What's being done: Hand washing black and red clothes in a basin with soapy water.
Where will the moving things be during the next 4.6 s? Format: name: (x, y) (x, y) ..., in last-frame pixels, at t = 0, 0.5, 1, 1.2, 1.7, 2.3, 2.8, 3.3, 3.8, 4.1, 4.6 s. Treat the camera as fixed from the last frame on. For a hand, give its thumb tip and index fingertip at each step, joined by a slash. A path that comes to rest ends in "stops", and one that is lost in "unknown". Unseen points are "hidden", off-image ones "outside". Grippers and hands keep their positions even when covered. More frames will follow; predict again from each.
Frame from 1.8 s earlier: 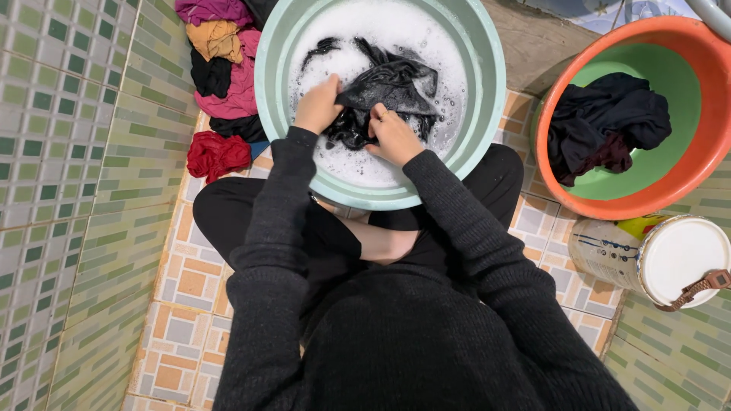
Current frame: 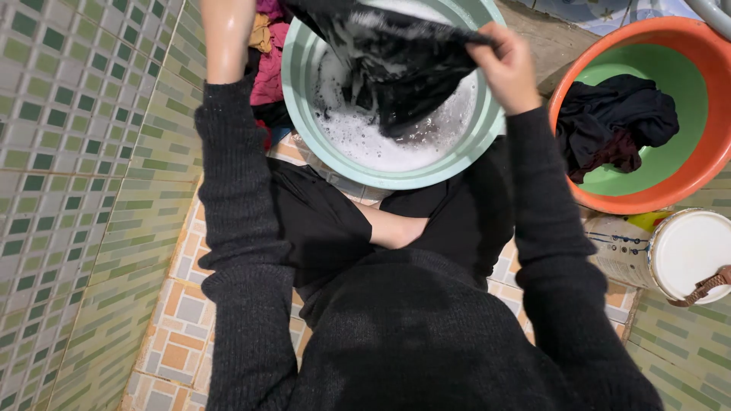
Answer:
wet black garment: (391, 59) (385, 60) (380, 61) (382, 67) (385, 77) (412, 90) (396, 105) (403, 101) (401, 91) (399, 105) (398, 103)

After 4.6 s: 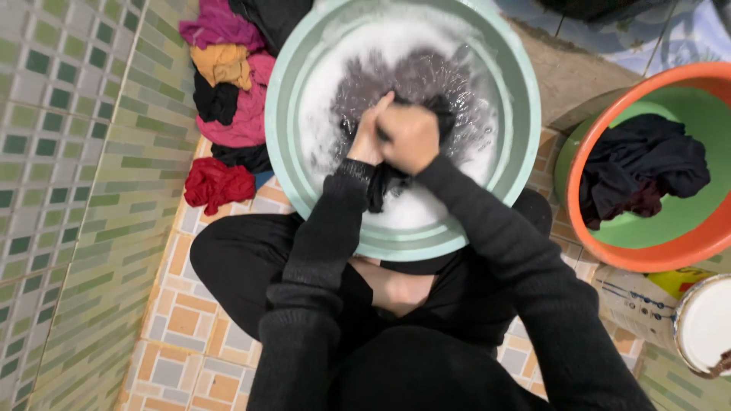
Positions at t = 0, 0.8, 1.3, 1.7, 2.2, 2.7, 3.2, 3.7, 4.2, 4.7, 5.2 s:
wet black garment: (397, 148) (392, 137) (394, 141) (391, 139) (397, 130) (384, 120) (390, 127) (390, 120) (396, 118) (401, 115) (380, 122)
left hand: (385, 96)/(399, 102) (393, 127)/(367, 90) (385, 90)/(397, 94) (385, 88)/(402, 94) (381, 118)/(381, 97) (366, 105)/(371, 98) (370, 94)/(379, 95) (352, 109)/(348, 92) (367, 93)/(354, 93) (359, 83)/(357, 93) (353, 101)/(351, 88)
right hand: (377, 109)/(392, 117) (400, 119)/(407, 93) (388, 85)/(395, 97) (408, 78)/(410, 79) (411, 113)/(406, 104) (388, 108)/(396, 86) (364, 108)/(376, 121) (400, 90)/(420, 79) (429, 83)/(433, 77) (453, 67)/(443, 76) (403, 104)/(406, 76)

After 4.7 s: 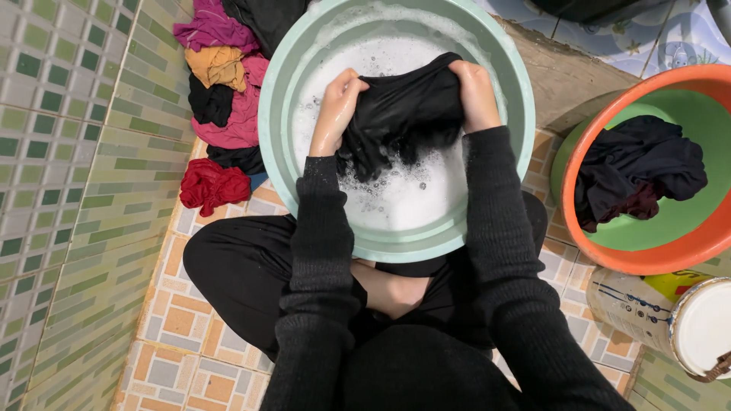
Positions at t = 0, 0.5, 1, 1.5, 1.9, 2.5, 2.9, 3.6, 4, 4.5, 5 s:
wet black garment: (402, 114) (381, 121) (379, 139) (383, 132) (379, 142) (387, 139) (388, 133) (378, 132) (380, 135) (374, 115) (394, 128)
left hand: (359, 82)/(358, 92) (353, 99)/(351, 87) (376, 89)/(381, 95) (352, 77)/(363, 83) (359, 86)/(366, 78) (378, 89)/(393, 99) (391, 92)/(380, 87) (358, 92)/(367, 93) (381, 97)/(388, 100) (331, 74)/(347, 74) (377, 129)/(391, 110)
right hand: (455, 65)/(445, 74) (404, 103)/(408, 74) (356, 120)/(365, 122) (375, 109)/(387, 83) (368, 115)/(377, 116) (391, 86)/(396, 94) (398, 121)/(396, 111) (374, 108)/(378, 90) (368, 92)/(374, 94) (405, 68)/(420, 73) (408, 113)/(395, 106)

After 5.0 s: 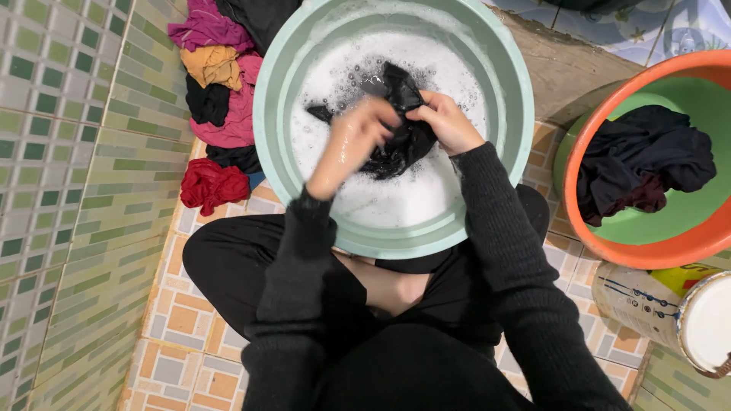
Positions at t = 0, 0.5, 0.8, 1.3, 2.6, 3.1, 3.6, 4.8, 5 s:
wet black garment: (397, 128) (381, 130) (366, 140) (389, 121) (400, 145) (388, 166) (398, 161) (394, 145) (394, 156)
left hand: (380, 129)/(394, 110) (351, 95)/(344, 93) (354, 105)/(346, 108) (343, 75)/(335, 70) (382, 83)/(400, 97) (381, 83)/(396, 91) (385, 92)/(401, 95) (386, 87)/(380, 87) (386, 89)/(386, 108)
right hand: (412, 113)/(399, 105) (420, 112)/(407, 101) (399, 120)/(406, 104) (446, 68)/(449, 57) (401, 77)/(422, 76) (360, 126)/(378, 113) (393, 84)/(401, 91) (390, 109)/(393, 91) (357, 127)/(369, 122)

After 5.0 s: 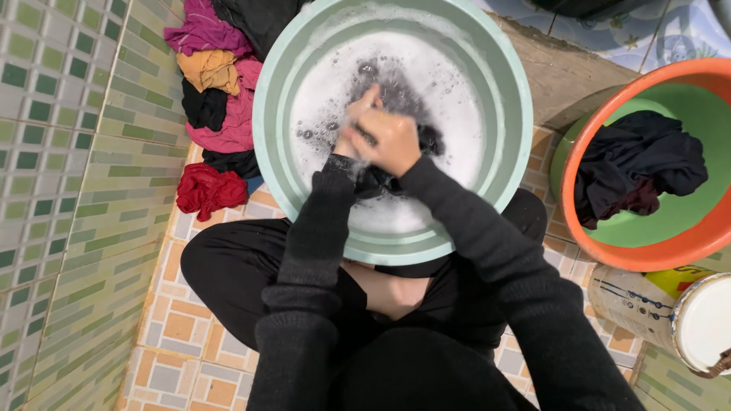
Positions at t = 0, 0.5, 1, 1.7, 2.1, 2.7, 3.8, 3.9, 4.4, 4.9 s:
wet black garment: (386, 158) (391, 149) (369, 127) (375, 144) (373, 103) (364, 91) (387, 135) (382, 144) (385, 89) (380, 127)
left hand: (377, 90)/(377, 110) (374, 83)/(396, 101) (347, 87)/(352, 89) (362, 97)/(375, 89) (347, 71)/(332, 66) (342, 150)/(343, 124) (293, 115)/(291, 93) (296, 140)/(314, 122) (308, 37)/(325, 28) (356, 81)/(350, 77)
right hand: (349, 130)/(360, 124) (402, 75)/(408, 85) (390, 123)/(405, 98) (347, 113)/(364, 122) (413, 76)/(437, 64) (407, 135)/(402, 114) (446, 130)/(463, 113) (451, 161)/(469, 119) (462, 6)/(449, 3) (362, 88)/(378, 69)

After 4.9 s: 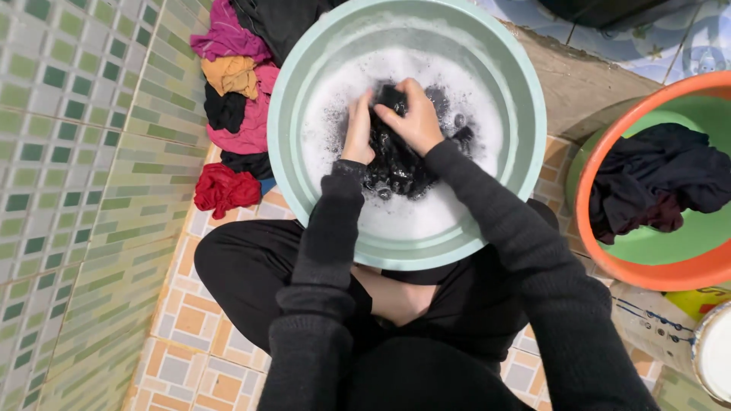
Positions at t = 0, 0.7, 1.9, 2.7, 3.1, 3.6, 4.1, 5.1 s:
wet black garment: (396, 146) (393, 139) (408, 137) (389, 123) (403, 142) (418, 144) (432, 144) (417, 120)
left hand: (375, 100)/(369, 96) (363, 87)/(380, 86) (413, 143)/(424, 123) (377, 115)/(359, 94) (382, 106)/(397, 101) (413, 111)/(418, 116) (408, 138)/(382, 138) (384, 95)/(377, 102)
right hand: (381, 109)/(398, 91) (403, 100)/(407, 101) (409, 157)/(400, 118) (398, 116)/(406, 83) (386, 91)/(395, 98) (427, 83)/(427, 83) (472, 141)/(469, 119) (445, 68)/(454, 50)

